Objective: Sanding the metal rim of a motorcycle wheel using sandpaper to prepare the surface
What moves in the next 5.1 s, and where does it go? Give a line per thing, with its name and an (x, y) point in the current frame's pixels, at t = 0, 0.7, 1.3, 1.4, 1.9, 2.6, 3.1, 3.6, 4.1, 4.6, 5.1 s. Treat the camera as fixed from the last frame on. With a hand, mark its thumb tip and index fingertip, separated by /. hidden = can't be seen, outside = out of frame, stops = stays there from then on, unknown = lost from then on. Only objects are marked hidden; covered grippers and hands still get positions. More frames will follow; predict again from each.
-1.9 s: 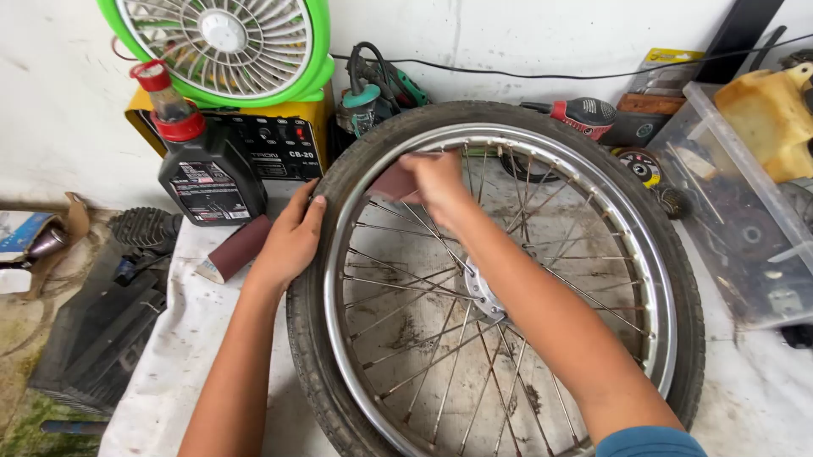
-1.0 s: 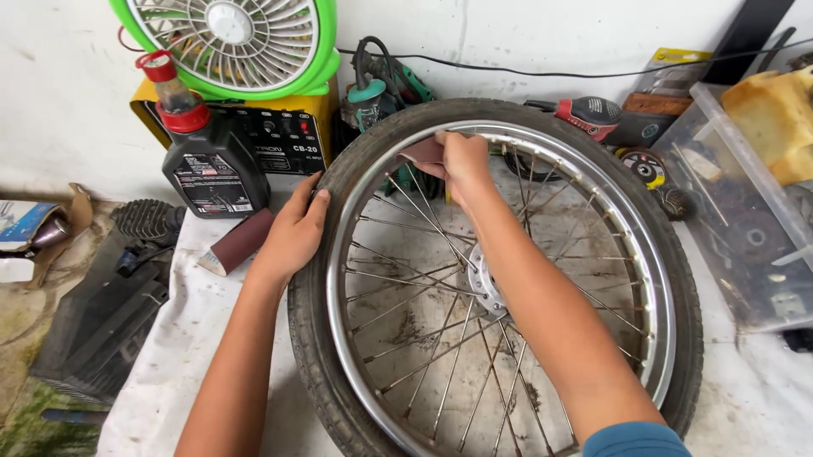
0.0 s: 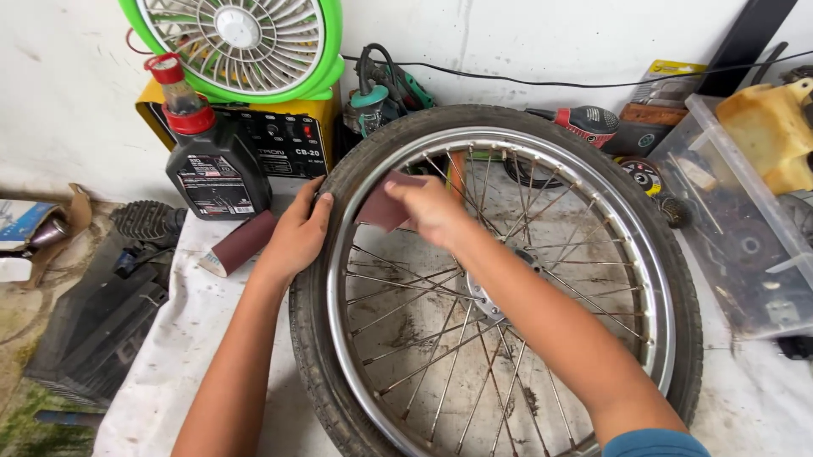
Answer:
folded maroon sandpaper sheet: (386, 202) (382, 208) (382, 206) (399, 179) (386, 195) (404, 176) (408, 172) (516, 118) (610, 192) (612, 199) (599, 203)
left hand: (328, 190)/(325, 175) (329, 191)/(323, 176) (329, 190)/(325, 175) (326, 191)/(321, 175) (327, 191)/(322, 176) (329, 191)/(323, 175) (328, 191)/(322, 177) (335, 192)/(330, 175) (377, 222)/(337, 164) (430, 157)/(416, 65) (593, 221)/(578, 189)
right hand: (381, 185)/(387, 186) (376, 187)/(387, 188) (377, 186)/(386, 190) (406, 158)/(413, 159) (387, 182)/(392, 184) (409, 158)/(418, 159) (417, 153)/(424, 151) (546, 96)/(545, 99) (612, 169)/(612, 168) (612, 178)/(615, 180) (595, 179)/(595, 179)

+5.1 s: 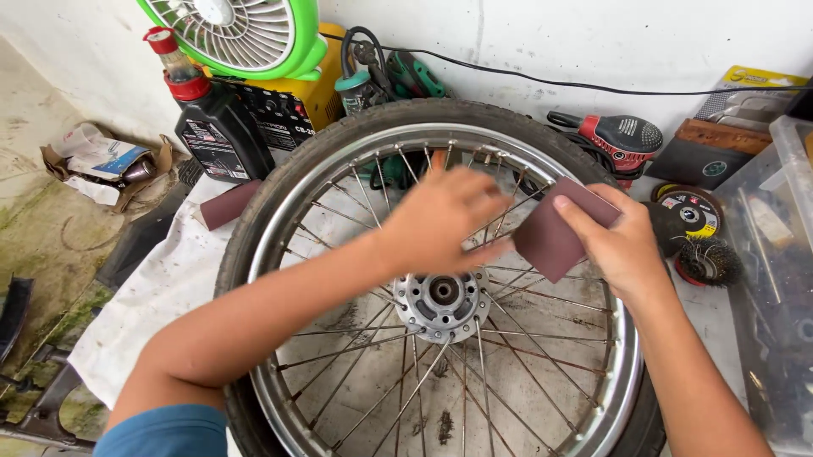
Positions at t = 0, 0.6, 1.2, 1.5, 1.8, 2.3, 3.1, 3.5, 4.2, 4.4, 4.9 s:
folded maroon sandpaper sheet: (563, 228) (378, 128) (380, 128) (460, 120) (391, 127) (392, 129) (460, 122) (423, 126) (460, 137) (404, 145) (423, 137)
left hand: (513, 246)/(510, 205) (368, 141)/(366, 133) (377, 139)/(365, 131) (446, 117)/(438, 123) (380, 134)/(367, 134) (379, 130)/(363, 139) (451, 122)/(442, 119) (415, 130)/(404, 138) (444, 133)/(437, 143) (383, 142)/(379, 154) (411, 135)/(404, 143)
right hand: (559, 199)/(566, 200) (487, 152)/(483, 157) (543, 160)/(578, 143) (543, 162)/(579, 145) (539, 160)/(580, 143) (534, 162)/(579, 143) (536, 171)/(579, 145) (530, 172)/(579, 144) stops

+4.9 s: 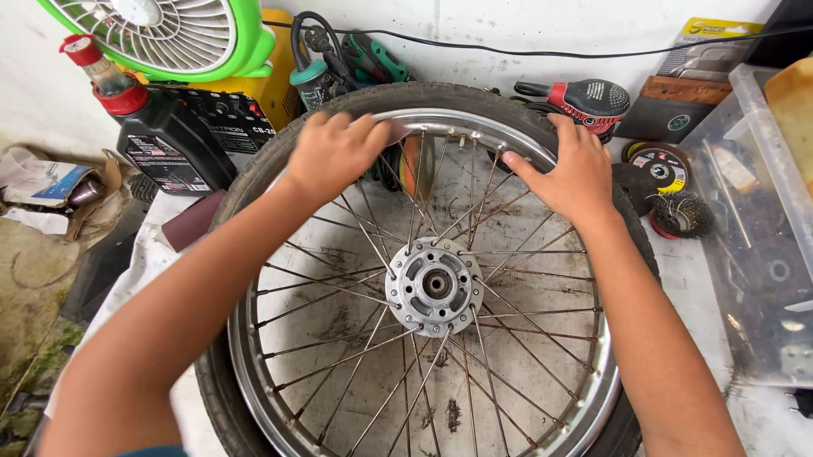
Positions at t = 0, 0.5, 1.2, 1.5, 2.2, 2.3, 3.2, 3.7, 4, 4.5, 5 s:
folded maroon sandpaper sheet: (391, 131) (418, 120) (395, 113) (384, 110) (429, 103) (421, 100) (336, 123) (418, 96) (250, 87) (293, 124) (370, 121)
left hand: (378, 130)/(373, 140) (398, 121)/(397, 129) (391, 120)/(382, 118) (379, 135)/(364, 108) (421, 120)/(413, 101) (409, 123)/(397, 101) (344, 147)/(306, 130) (419, 120)/(394, 105) (268, 99)/(223, 94) (288, 131)/(295, 132) (213, 180)/(217, 168)
right hand: (506, 159)/(551, 119) (506, 157)/(552, 118) (512, 150)/(552, 119) (510, 147)/(552, 119) (512, 150)/(555, 120) (513, 152)/(553, 119) (523, 136)/(548, 116) (525, 140)/(552, 116) (515, 147)/(548, 121) (320, 216)/(325, 117) (380, 175)/(383, 147)

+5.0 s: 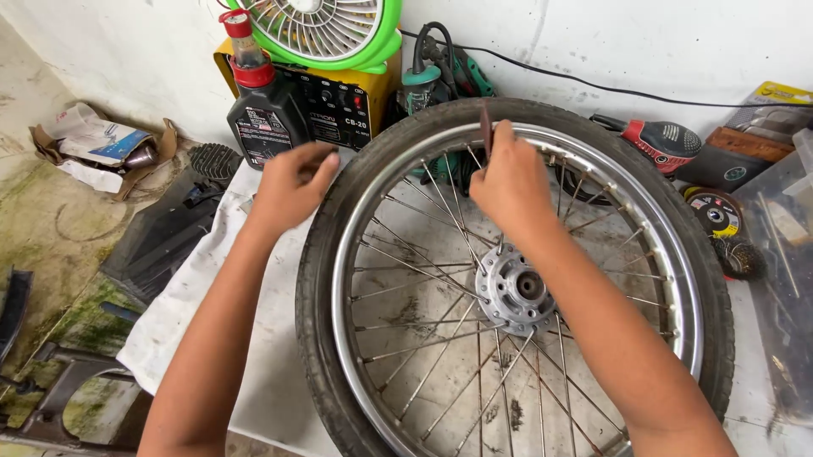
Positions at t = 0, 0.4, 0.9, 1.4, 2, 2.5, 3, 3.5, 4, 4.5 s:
folded maroon sandpaper sheet: (486, 128) (444, 123) (389, 163) (340, 181) (397, 159) (431, 146) (412, 153) (364, 218) (381, 194) (354, 218)
left hand: (338, 159)/(338, 149) (322, 180)/(343, 178) (316, 184)/(340, 182) (318, 182)/(340, 182) (298, 185)/(339, 187) (299, 184)/(340, 186) (302, 186)/(341, 190) (304, 187)/(341, 188) (305, 185)/(340, 182) (299, 180)/(344, 176)
right hand: (484, 178)/(493, 153) (434, 151)/(438, 143) (382, 191)/(382, 183) (340, 207)/(335, 191) (415, 187)/(373, 152) (439, 195)/(414, 137) (424, 195)/(391, 158) (371, 231)/(345, 219) (414, 222)/(347, 198) (361, 232)/(318, 227)

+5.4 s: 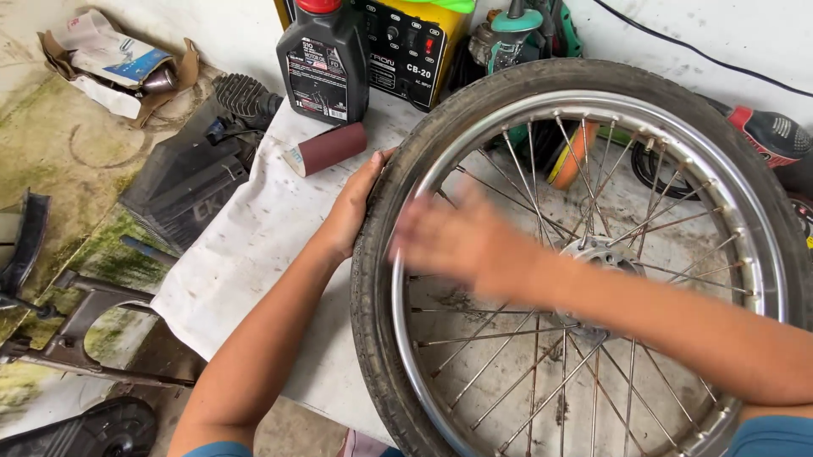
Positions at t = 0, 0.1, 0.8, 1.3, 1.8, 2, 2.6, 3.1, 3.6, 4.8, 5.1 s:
folded maroon sandpaper sheet: (413, 235) (413, 232) (476, 140) (426, 200) (496, 121) (528, 108) (511, 115) (492, 254) (423, 233) (547, 90) (488, 142)
left hand: (390, 149)/(415, 147) (386, 147)/(409, 147) (392, 153)/(406, 144) (394, 152)/(406, 143) (389, 154)/(402, 147) (384, 154)/(397, 150) (389, 151)/(409, 147) (392, 180)/(409, 134) (421, 252)/(431, 230) (535, 124)/(549, 91) (490, 175)/(493, 151)
right hand: (457, 260)/(391, 245) (462, 247)/(388, 240) (495, 188)/(443, 140) (469, 242)/(400, 208) (498, 175)/(459, 122) (528, 156)/(494, 101) (501, 161)/(482, 106) (520, 257)/(484, 242) (680, 168)/(695, 130) (703, 191)/(726, 139) (707, 193)/(729, 140)

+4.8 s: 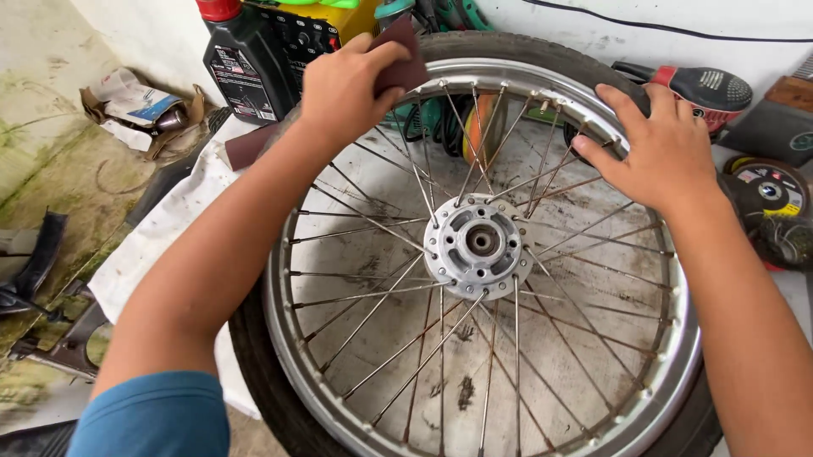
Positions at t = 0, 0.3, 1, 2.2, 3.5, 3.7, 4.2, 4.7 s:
folded maroon sandpaper sheet: (399, 57) (329, 102) (317, 116) (320, 114) (277, 311) (245, 330) (264, 393) (296, 429)
left hand: (401, 93)/(400, 57) (337, 135)/(340, 113) (321, 148)/(325, 123) (322, 143)/(324, 139) (254, 360)/(289, 300) (263, 375)/(269, 349) outside/(280, 384) (290, 395)/(277, 408)

